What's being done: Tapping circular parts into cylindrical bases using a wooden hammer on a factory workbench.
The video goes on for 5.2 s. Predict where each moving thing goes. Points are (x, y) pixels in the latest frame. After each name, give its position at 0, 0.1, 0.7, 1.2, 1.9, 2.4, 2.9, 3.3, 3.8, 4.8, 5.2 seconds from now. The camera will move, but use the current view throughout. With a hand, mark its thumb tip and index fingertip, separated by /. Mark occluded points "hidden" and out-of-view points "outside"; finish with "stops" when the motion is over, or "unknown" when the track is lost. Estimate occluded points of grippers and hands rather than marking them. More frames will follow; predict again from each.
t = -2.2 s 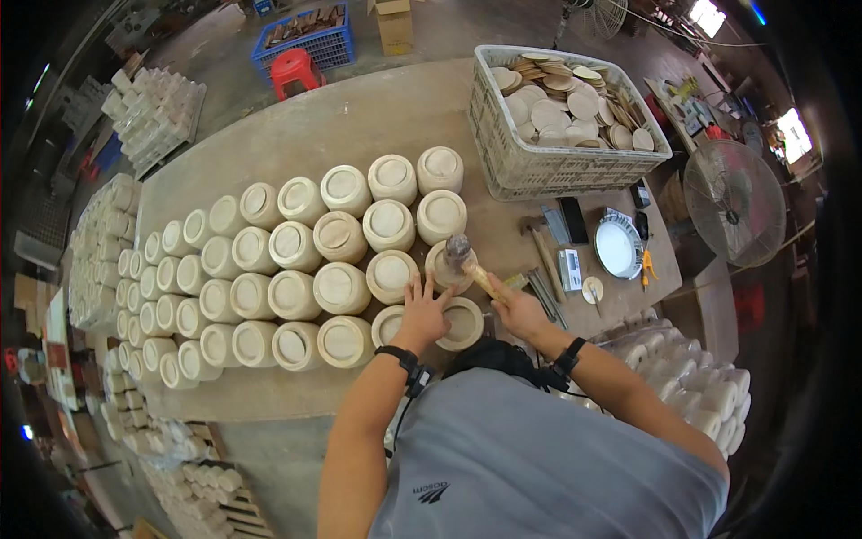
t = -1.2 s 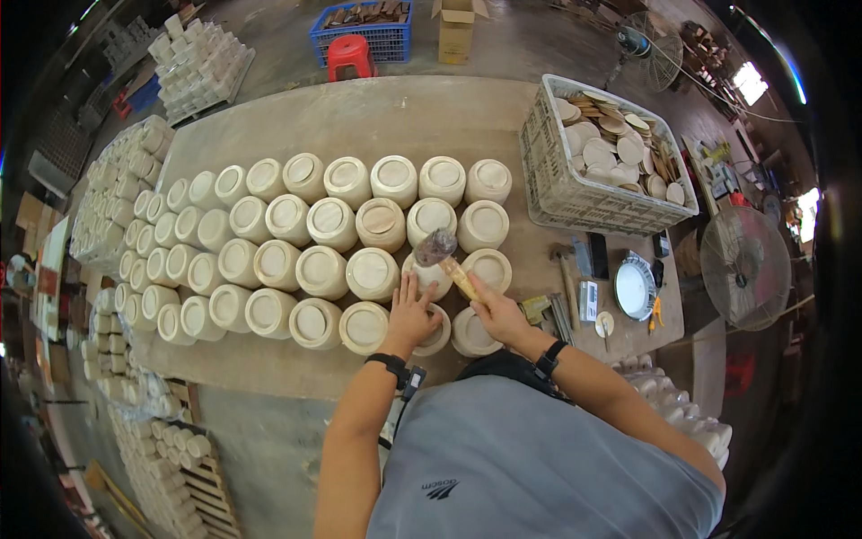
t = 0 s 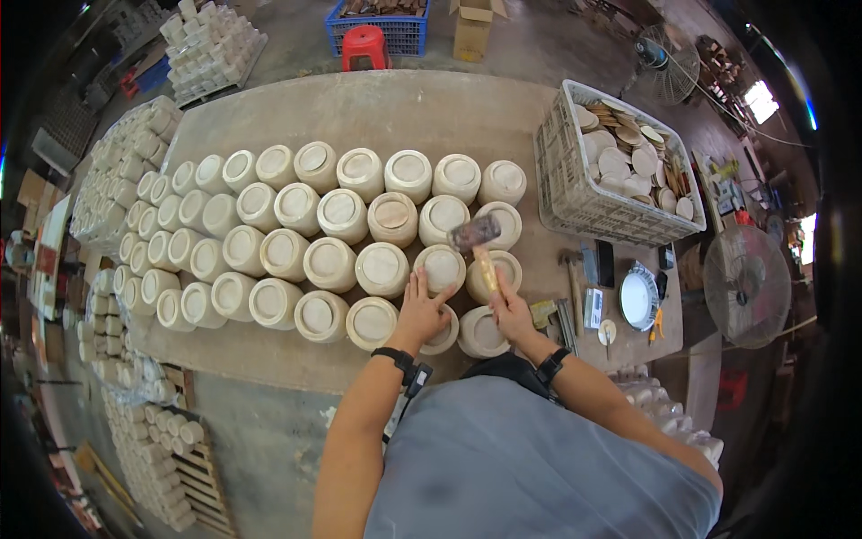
square-headed hammer with yellow wooden handle: (483, 260) (476, 268) (501, 252) (486, 265) (466, 270) (473, 266) (462, 270) (466, 272) (471, 276) (466, 264) (462, 271)
right hand: (492, 294)/(497, 266) (492, 300)/(493, 276) (507, 281)/(505, 261) (509, 286)/(511, 263) (489, 300)/(484, 273) (492, 299)/(492, 271) (486, 300)/(482, 270) (490, 301)/(487, 270) (492, 310)/(488, 282) (483, 300)/(480, 271) (483, 307)/(479, 277)

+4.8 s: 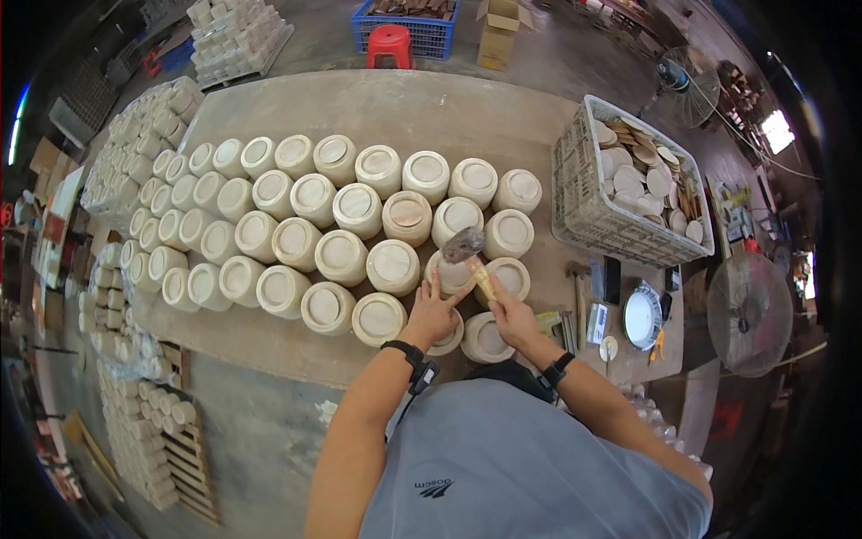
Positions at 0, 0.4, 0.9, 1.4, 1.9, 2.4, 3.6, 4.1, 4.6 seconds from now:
square-headed hammer with yellow wooden handle: (477, 268) (472, 275) (470, 274) (467, 278) (495, 261) (566, 297) stops
claw hammer with dull wooden handle: (580, 296) (580, 296) (580, 296) (580, 296) (580, 296) (580, 296) (577, 301) (601, 303) (497, 291)
left hand: (454, 317)/(468, 287) (456, 316)/(469, 286) (459, 313)/(469, 283) (457, 311)/(467, 282) (461, 314)/(471, 284) (439, 313)/(436, 279) (426, 304)/(404, 258) (446, 309)/(422, 255) (462, 306)/(434, 256)
right hand: (490, 305)/(490, 276) (489, 312)/(488, 282) (489, 307)/(491, 277) (483, 311)/(481, 281) (509, 306)/(513, 272) (567, 335)/(577, 313) (576, 327)/(586, 319) (601, 336)/(607, 329) (503, 333)/(511, 308)

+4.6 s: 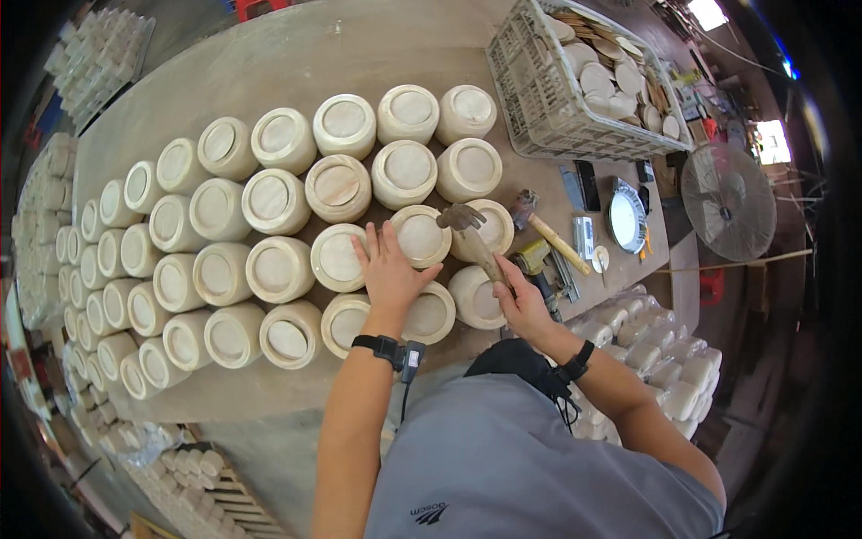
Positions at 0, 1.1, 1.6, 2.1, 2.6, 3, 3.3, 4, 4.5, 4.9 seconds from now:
claw hammer with dull wooden handle: (477, 245) (466, 241) (468, 236) (450, 234) (449, 239) (445, 247) (449, 246) (429, 259) stops
left hand: (437, 268)/(386, 221) (438, 268)/(391, 220) (438, 267)/(391, 219) (439, 267)/(390, 219) (439, 267)/(389, 219) (440, 268)/(389, 219) (437, 268)/(388, 219) (421, 270)/(381, 221) stops
right hand: (497, 289)/(496, 257) (493, 274)/(484, 241) (492, 273)/(484, 237) (478, 273)/(470, 238) (472, 278)/(466, 242) (463, 284)/(459, 249) (462, 288)/(461, 251) (452, 296)/(449, 259) stops

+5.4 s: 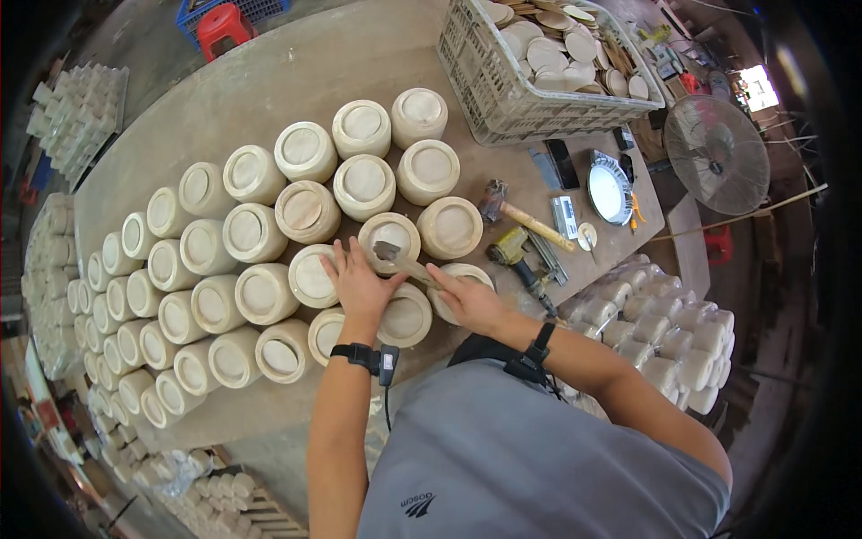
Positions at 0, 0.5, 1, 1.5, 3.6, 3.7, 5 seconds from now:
claw hammer with dull wooden handle: (408, 265) (437, 245) (437, 249) (431, 240) (467, 237) (467, 238) (439, 310)
left hand: (403, 278)/(355, 237) (412, 270)/(365, 220) (413, 271)/(367, 220) (412, 270)/(367, 220) (456, 285)/(446, 240) (456, 285)/(445, 240) (414, 334)/(376, 289)
right hand: (444, 297)/(433, 262) (465, 283)/(457, 248) (469, 284)/(458, 250) (461, 278)/(452, 245) (488, 276)/(488, 241) (489, 277)/(487, 242) (471, 337)/(460, 307)

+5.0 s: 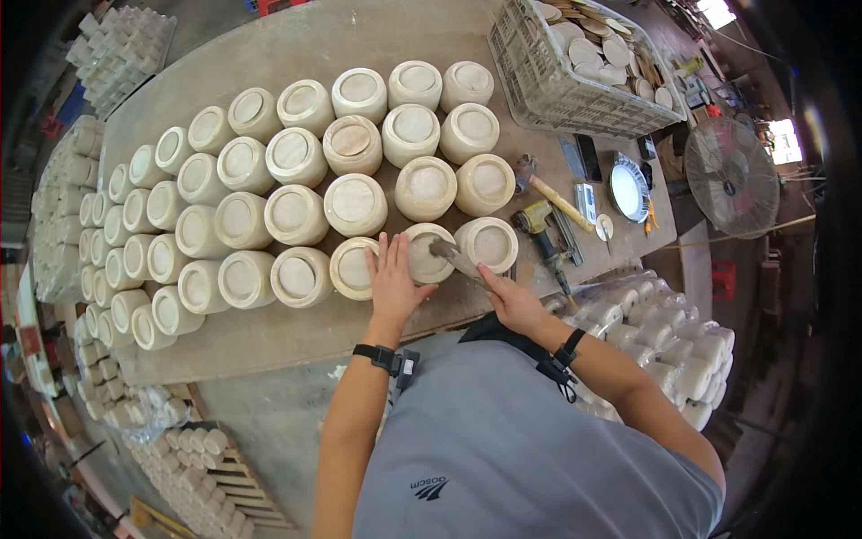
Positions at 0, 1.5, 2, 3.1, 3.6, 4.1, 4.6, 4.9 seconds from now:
claw hammer with dull wooden handle: (462, 263) (455, 271) (446, 275) (402, 268) (393, 264) (384, 277) (390, 279) (412, 271)
left hand: (431, 288)/(403, 234) (430, 284)/(402, 232) (432, 285)/(400, 232) (382, 295)/(341, 245) (386, 294)/(343, 244) (380, 296)/(339, 245) (382, 294)/(340, 245) (387, 291)/(347, 240)
right hand: (488, 296)/(482, 261) (480, 305)/(473, 272) (476, 310)/(471, 276) (439, 302)/(426, 267) (426, 295)/(411, 263) (420, 305)/(402, 274) (432, 310)/(415, 278) (441, 309)/(430, 276)

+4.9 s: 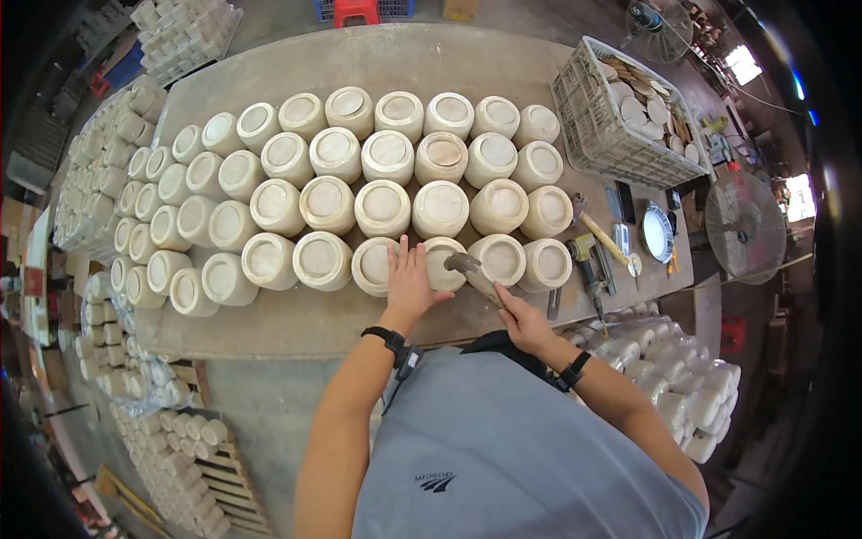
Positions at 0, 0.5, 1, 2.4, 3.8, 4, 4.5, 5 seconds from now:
claw hammer with dull wooden handle: (478, 279) (481, 285) (455, 282) (444, 257) (404, 271) (404, 264) (405, 268) (441, 256)
left hand: (449, 297)/(420, 244) (453, 301)/(425, 248) (408, 303)/(386, 254) (393, 301)/(375, 260) (399, 300)/(366, 256) (401, 300)/(369, 259) (400, 299)/(375, 279) (399, 301)/(378, 268)
right hand: (499, 316)/(495, 285) (500, 320)/(500, 288) (474, 316)/(475, 282) (452, 298)/(449, 274) (431, 302)/(423, 271) (430, 299)/(425, 264) (431, 300)/(425, 269) (457, 294)/(458, 263)

